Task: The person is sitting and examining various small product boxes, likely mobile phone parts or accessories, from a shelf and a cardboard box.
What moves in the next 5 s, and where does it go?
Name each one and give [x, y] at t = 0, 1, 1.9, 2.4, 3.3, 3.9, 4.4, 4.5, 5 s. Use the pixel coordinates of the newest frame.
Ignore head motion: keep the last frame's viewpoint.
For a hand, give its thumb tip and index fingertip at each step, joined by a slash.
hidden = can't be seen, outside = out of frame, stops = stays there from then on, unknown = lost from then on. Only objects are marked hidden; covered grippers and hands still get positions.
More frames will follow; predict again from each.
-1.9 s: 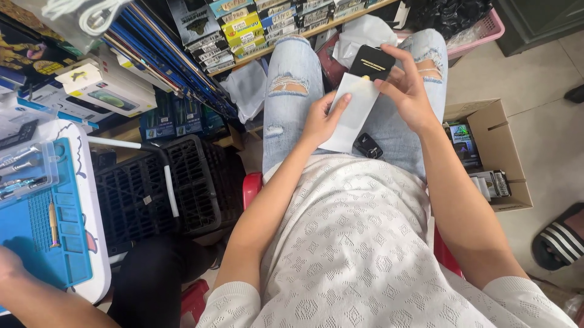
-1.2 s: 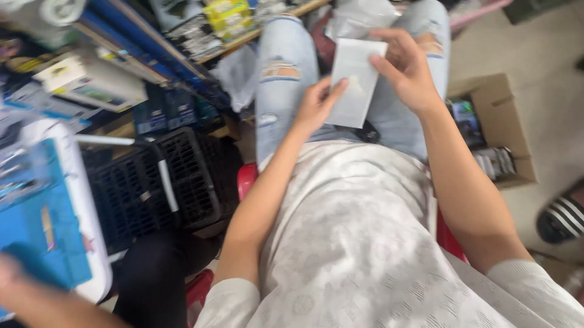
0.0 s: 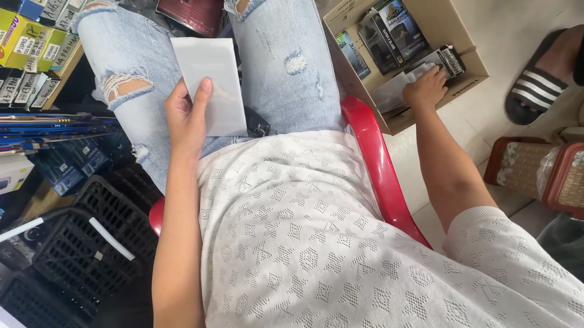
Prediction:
stack of white paper sleeves: [398, 89] [398, 89] [375, 95] [377, 63] hidden [191, 190] [211, 203] [214, 201] [208, 215]
anti-static screen protector box: [438, 63] [438, 63] [438, 63] [438, 63] [438, 63] [438, 63] [420, 76] [419, 78] [414, 82]
left hand: [210, 75]/[212, 92] [210, 80]/[211, 96] [214, 87]/[211, 94] [201, 83]/[211, 74] [244, 124]/[289, 123] [226, 128]/[212, 54] [254, 137]/[256, 88] [256, 135]/[259, 87] [267, 143]/[259, 83]
right hand: [412, 86]/[436, 69] [408, 92]/[447, 68] [378, 99]/[389, 90] [439, 20]/[438, 10] [220, 129]/[183, 56] [372, 7]/[365, 11] [433, 75]/[454, 64] [431, 79]/[455, 66] [429, 80]/[438, 71]

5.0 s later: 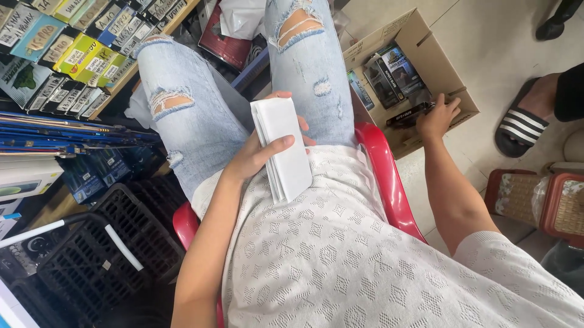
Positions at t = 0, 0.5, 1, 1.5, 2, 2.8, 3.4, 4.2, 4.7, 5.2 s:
stack of white paper sleeves: [282, 150] [281, 149] [277, 146] [181, 132] [139, 142] [240, 72] hidden hidden hidden hidden
anti-static screen protector box: [412, 113] [411, 111] [426, 86] [265, 118] [210, 156] [244, 127] [219, 108] [200, 114] [195, 114] [190, 113]
left hand: [296, 140]/[290, 94] [294, 141]/[288, 95] [285, 128]/[285, 99] [143, 112]/[145, 88] [99, 121]/[101, 108] [296, 161]/[226, 86] [259, 136]/[210, 84] [249, 125]/[185, 89] [245, 122]/[177, 92] [244, 120]/[159, 90]
right hand: [426, 112]/[433, 104] [409, 111]/[423, 108] [437, 88]/[439, 84] [259, 93]/[262, 100] [201, 133]/[195, 133] [251, 70]/[256, 65] [230, 69]/[218, 58] [217, 91]/[200, 69] [216, 99]/[207, 88] [221, 101]/[203, 77]

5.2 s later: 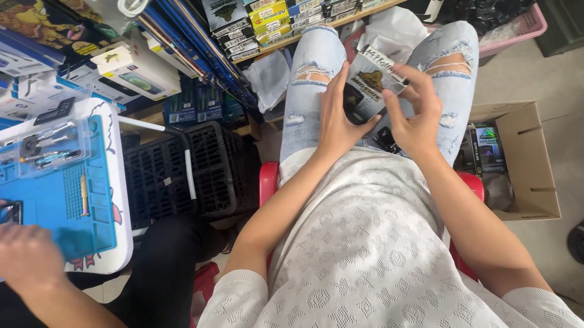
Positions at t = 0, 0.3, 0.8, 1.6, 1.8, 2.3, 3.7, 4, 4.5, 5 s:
anti-static screen protector box: [370, 87] [370, 88] [273, 58] [222, 12] [219, 10] [209, 1] stops
anti-static screen protector box: hidden hidden hidden hidden hidden [511, 141] [450, 153] [447, 150] [451, 150] [519, 120]
left hand: [380, 115]/[345, 61] [339, 94]/[337, 78] [269, 83]/[257, 73] [223, 36]/[216, 41] [228, 47]/[219, 48] [229, 26]/[236, 47] [329, 68]/[322, 85] [327, 68]/[322, 84] [330, 69]/[322, 86] [405, 80]/[420, 88]
right hand: [389, 90]/[398, 65] [388, 95]/[386, 74] [363, 102]/[356, 91] [374, 98]/[367, 97] [379, 97]/[371, 95] [410, 88]/[403, 85] [446, 175]/[460, 172] [437, 164]/[456, 170] [457, 171]/[455, 170] [553, 145]/[556, 127]

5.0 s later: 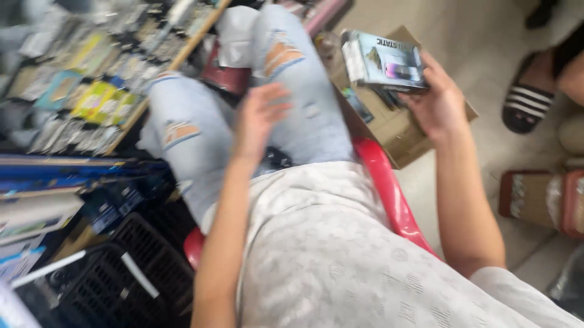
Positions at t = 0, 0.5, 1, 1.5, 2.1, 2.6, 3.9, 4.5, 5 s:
anti-static screen protector box: [385, 62] [278, 86] [296, 63] [251, 77] [320, 38] [385, 13] [388, 107] [375, 100] hidden
stack of white paper sleeves: hidden [261, 126] [255, 118] [256, 127] [262, 110] [271, 97] [281, 110] [284, 107] [267, 116]
left hand: [255, 91]/[278, 86] [235, 102]/[275, 92] [262, 114]/[272, 97] [225, 110]/[267, 95] [255, 116]/[267, 96] [253, 115]/[263, 99] [260, 102]/[268, 111] [260, 104]/[272, 110] [216, 106]/[248, 107]
right hand: [422, 72]/[419, 50] [308, 51]/[286, 15] [350, 10]/outside [286, 1]/[290, 20] outside [432, 4]/outside [393, 118]/[390, 121] [398, 104]/[396, 109] [276, 105]/[267, 79]

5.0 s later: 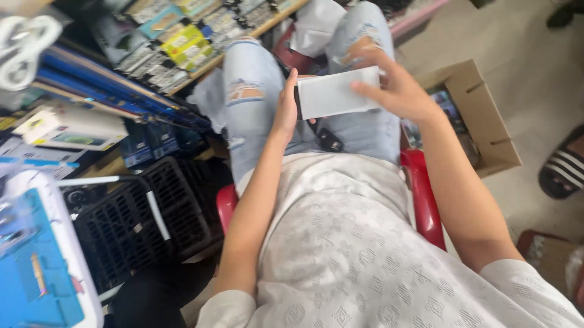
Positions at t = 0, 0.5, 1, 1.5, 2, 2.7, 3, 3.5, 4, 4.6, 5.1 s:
stack of white paper sleeves: [338, 93] [302, 84] [296, 90] [294, 92] [286, 94] [299, 75] [297, 92] [306, 102] [302, 102] [305, 132] [305, 139]
white paper sleeve: hidden hidden hidden hidden hidden hidden hidden [324, 102] [333, 88] [322, 87] [321, 95]
left hand: [295, 71]/[319, 83] [269, 75]/[286, 82] [258, 74]/[275, 61] [291, 83]/[261, 53] [272, 74]/[279, 65] [278, 67]/[279, 71] [295, 82]/[306, 84] [307, 90]/[313, 82] [299, 87]/[301, 76] [314, 95]/[321, 87] [315, 97]/[324, 90]
right hand: [354, 83]/[352, 59] [314, 88]/[319, 70] [307, 93]/[308, 84] [310, 88]/[304, 93] [314, 81]/[303, 89] [320, 76]/[321, 75] [320, 67]/[324, 67] [327, 67]/[334, 63] [345, 54]/[348, 55] [343, 55]/[342, 56] [337, 63]/[338, 67]

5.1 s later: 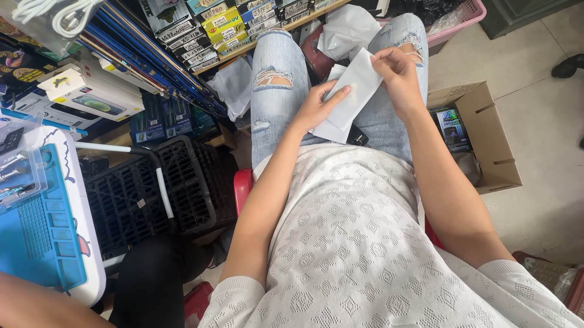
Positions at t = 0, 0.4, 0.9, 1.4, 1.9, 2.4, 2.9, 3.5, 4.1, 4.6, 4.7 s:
stack of white paper sleeves: [330, 129] [330, 130] [333, 123] [338, 118] [333, 70] [334, 62] [344, 82] [360, 97] [330, 108] [311, 122] [310, 124]
white paper sleeve: [353, 88] [353, 89] [347, 93] [355, 85] [359, 34] [370, 31] [358, 51] [361, 67] [325, 76] [313, 91] [312, 92]
black screen protector with gold print: hidden hidden hidden [381, 53] [387, 16] [415, 21] [415, 23] [387, 36] [340, 35] [327, 59] [325, 55]
left hand: [348, 89]/[355, 85] [350, 91]/[356, 83] [358, 94]/[352, 95] [365, 83]/[356, 95] [364, 26]/[354, 48] [371, 28]/[356, 49] [361, 45]/[350, 67] [366, 62]/[357, 82] [325, 68]/[323, 88] [313, 85]/[313, 102] [312, 85]/[312, 105]
right hand: [373, 60]/[374, 63] [368, 58]/[369, 57] [364, 60]/[364, 57] [368, 47]/[368, 50] [388, 9]/[382, 18] [417, 14]/[409, 35] outside/[420, 7] [397, 17]/outside [332, 63]/[317, 52] [341, 31]/[332, 27] [335, 36]/[329, 15]

